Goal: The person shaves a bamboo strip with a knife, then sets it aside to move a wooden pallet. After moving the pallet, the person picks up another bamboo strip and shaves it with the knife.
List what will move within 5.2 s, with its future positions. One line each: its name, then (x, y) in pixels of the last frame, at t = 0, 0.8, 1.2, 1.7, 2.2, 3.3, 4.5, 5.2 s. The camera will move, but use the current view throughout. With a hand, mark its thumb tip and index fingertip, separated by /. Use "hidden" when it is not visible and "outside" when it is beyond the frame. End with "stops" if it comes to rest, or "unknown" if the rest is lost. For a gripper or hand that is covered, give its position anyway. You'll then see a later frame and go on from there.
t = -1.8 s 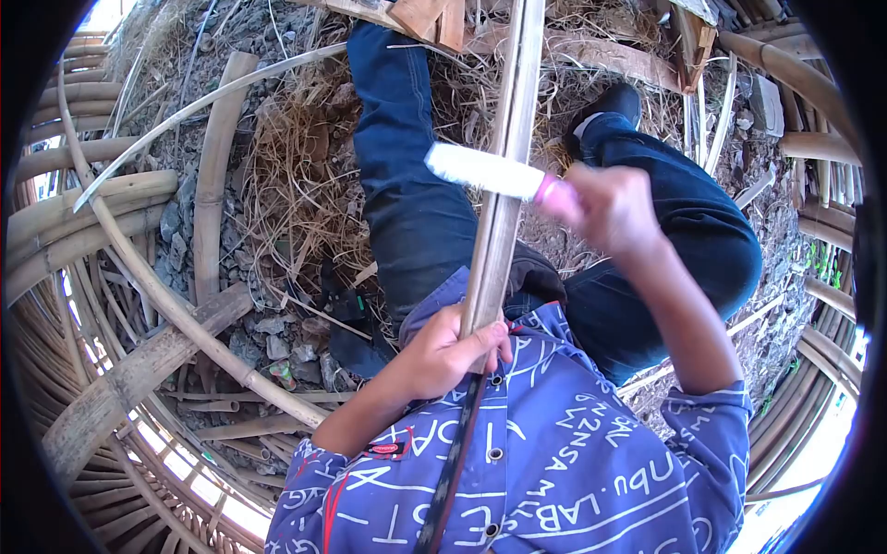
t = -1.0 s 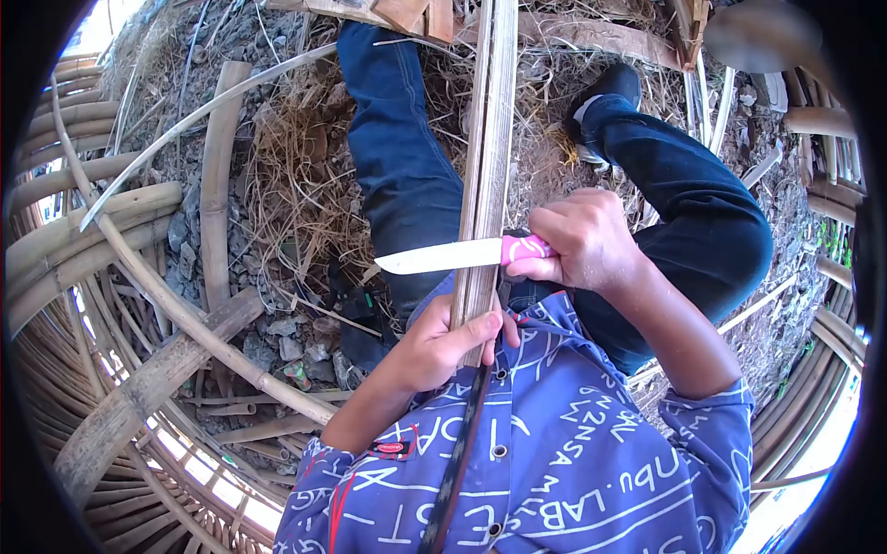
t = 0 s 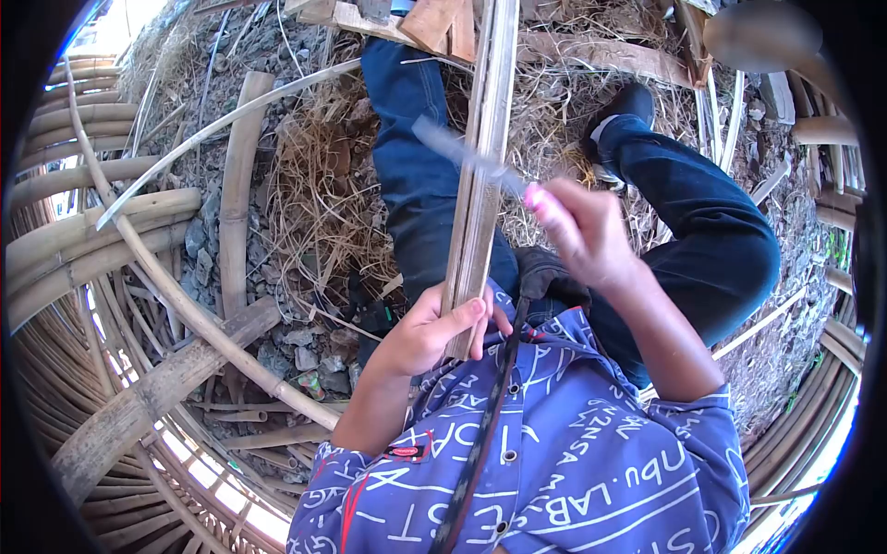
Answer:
flat split bamboo strip: (486, 152) (514, 176) (496, 162) (474, 146) (481, 146) (510, 47) (493, 72) (476, 88)
knife with pink handle: (491, 170) (517, 144) (555, 30) (485, 165) (446, 243) (515, 84) (519, 63) (534, 41)
left hand: (481, 291)/(489, 311) (514, 326)/(518, 337) (486, 332)/(489, 337) (465, 298)/(471, 301) (476, 302)/(479, 304) (491, 318)/(494, 324) (461, 316)/(463, 320) (408, 352)/(411, 357)
right hand: (532, 201)/(547, 213) (544, 159)/(583, 165) (577, 49)/(609, 76) (510, 185)/(515, 233) (470, 261)/(517, 254) (553, 101)/(576, 122) (542, 79)/(571, 94) (547, 56)/(561, 83)

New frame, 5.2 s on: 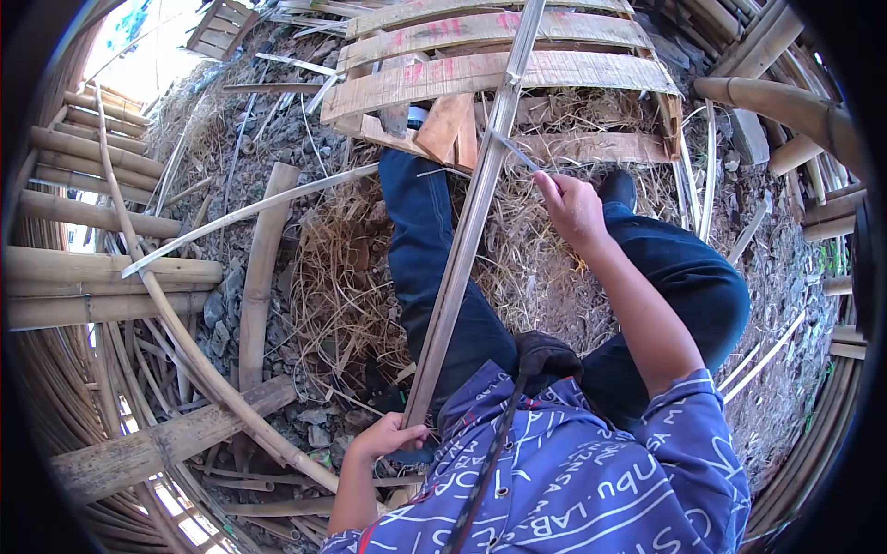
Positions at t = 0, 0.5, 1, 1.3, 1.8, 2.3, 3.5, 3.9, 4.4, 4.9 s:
flat split bamboo strip: (480, 197) (479, 195) (477, 209) (474, 203) (478, 186) (492, 179) (508, 208) (530, 199) (511, 214) (515, 212)
knife with pink handle: (524, 159) (519, 152) (495, 182) (535, 142) (496, 147) (517, 161) (543, 200) (565, 200) (492, 229) (497, 225)
left hand: (424, 426)/(426, 431) (427, 418)/(425, 421) (419, 427)/(421, 427) (421, 433)/(417, 432) (414, 430)/(413, 429) (413, 430)/(407, 428) (429, 364)/(393, 333) (470, 293)/(450, 290) (449, 291)/(435, 294) (450, 288)/(438, 289)
right hand: (534, 173)/(547, 192) (527, 168)/(539, 180) (510, 195)/(524, 200) (538, 160)/(548, 173) (508, 165)/(518, 162) (502, 168)/(505, 175) (504, 215)/(520, 212) (534, 206)/(540, 213) (500, 243)/(509, 259) (504, 243)/(516, 255)

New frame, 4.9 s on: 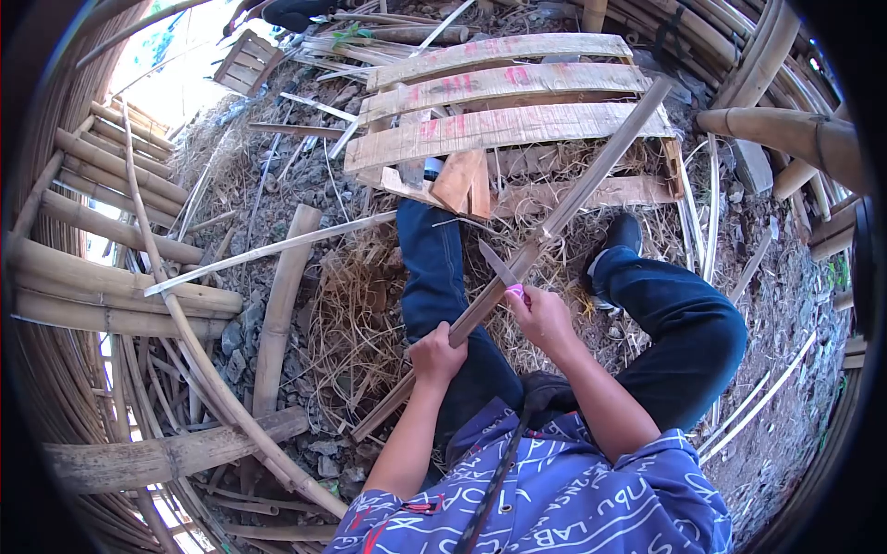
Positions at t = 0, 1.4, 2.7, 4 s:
flat split bamboo strip: (523, 260) (516, 256) (507, 253) (523, 238)
knife with pink handle: (504, 273) (512, 266) (524, 249) (546, 191)
right hand: (510, 290)/(522, 301) (514, 287)/(521, 301) (528, 264)/(540, 275) (552, 202)/(567, 225)

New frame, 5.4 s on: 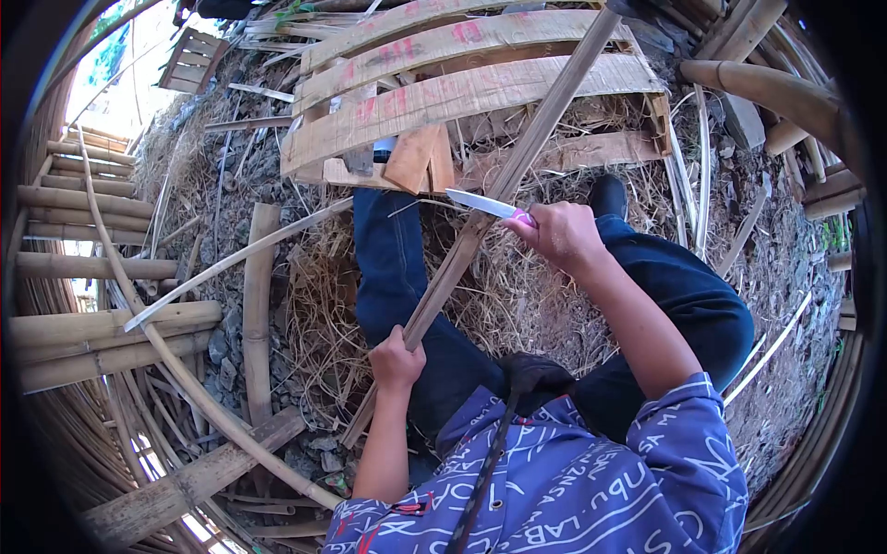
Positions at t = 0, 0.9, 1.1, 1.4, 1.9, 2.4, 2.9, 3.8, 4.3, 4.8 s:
flat split bamboo strip: (480, 226) (480, 226) (478, 235) (479, 226) (478, 224) (478, 224) (481, 221) (477, 234) (470, 248) (472, 242)
knife with pink handle: (493, 209) (494, 186) (603, 109) (484, 200) (580, 121) (496, 208) (494, 177) (518, 168) (502, 201) (520, 161)
right hand: (509, 217)/(538, 222) (509, 200)/(538, 205) (604, 123)/(629, 148) (494, 212)/(528, 229) (592, 137)/(609, 167) (513, 214)/(545, 218) (512, 191)/(545, 207) (533, 188)/(552, 206) (515, 220)/(538, 236) (528, 183)/(553, 206)

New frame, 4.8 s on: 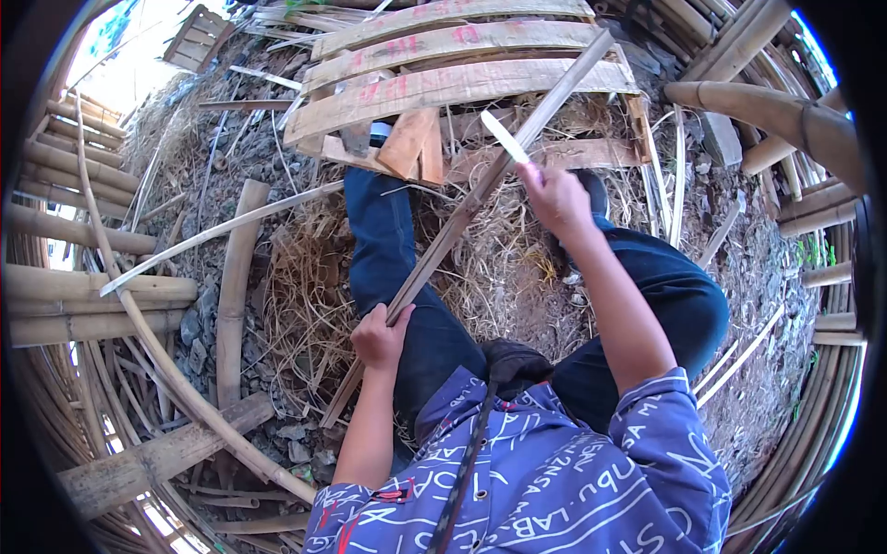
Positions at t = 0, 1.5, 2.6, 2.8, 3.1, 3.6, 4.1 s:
knife with pink handle: (511, 145) (568, 104) (524, 124) (508, 170) (528, 154) (577, 111) (582, 106)
left hand: (411, 302)/(386, 317) (399, 313)/(381, 319) stops
right hand: (518, 163)/(538, 189) (570, 116)/(582, 143) (536, 138)/(550, 164) (522, 181)/(545, 203) (543, 163)/(563, 182) (580, 125)/(583, 153) (585, 120)/(596, 151)

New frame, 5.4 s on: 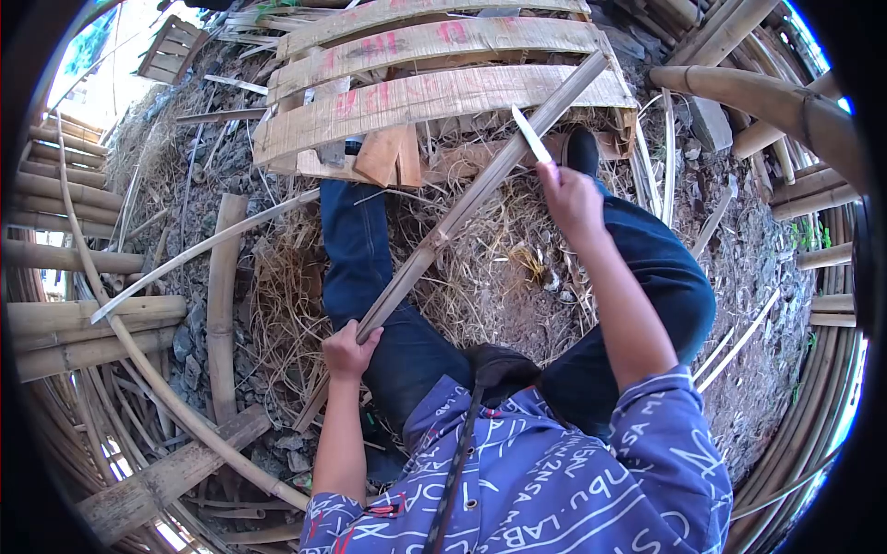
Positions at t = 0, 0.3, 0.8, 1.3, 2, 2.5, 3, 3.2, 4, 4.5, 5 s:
flat split bamboo strip: (441, 235) (438, 235) (433, 234) (437, 240) (434, 242) (433, 234) (431, 245) (438, 248) (505, 286) (513, 307) (457, 249)
knife with pink handle: (536, 145) (481, 195) (452, 218) (445, 224) (578, 138) (509, 205) (480, 259) (478, 250) (616, 222) (615, 256) (602, 183)
left hand: (382, 324)/(357, 333) (381, 325)/(357, 332) (385, 318)/(366, 325) (380, 317)/(364, 325) (378, 321)/(362, 327) (379, 314)/(363, 324) (391, 322)/(365, 332) (385, 322)/(366, 334) (330, 330)/(315, 338) (370, 365)/(340, 363) (388, 352)/(387, 374)
right hand: (538, 162)/(552, 183) (490, 209)/(513, 215) (458, 232)/(481, 246) (452, 238)/(477, 239) (572, 153)/(581, 175) (506, 209)/(504, 238) (475, 263)/(478, 286) (478, 265)/(481, 291) (623, 264)/(627, 236) (615, 279)/(622, 253) (612, 223)/(601, 246)

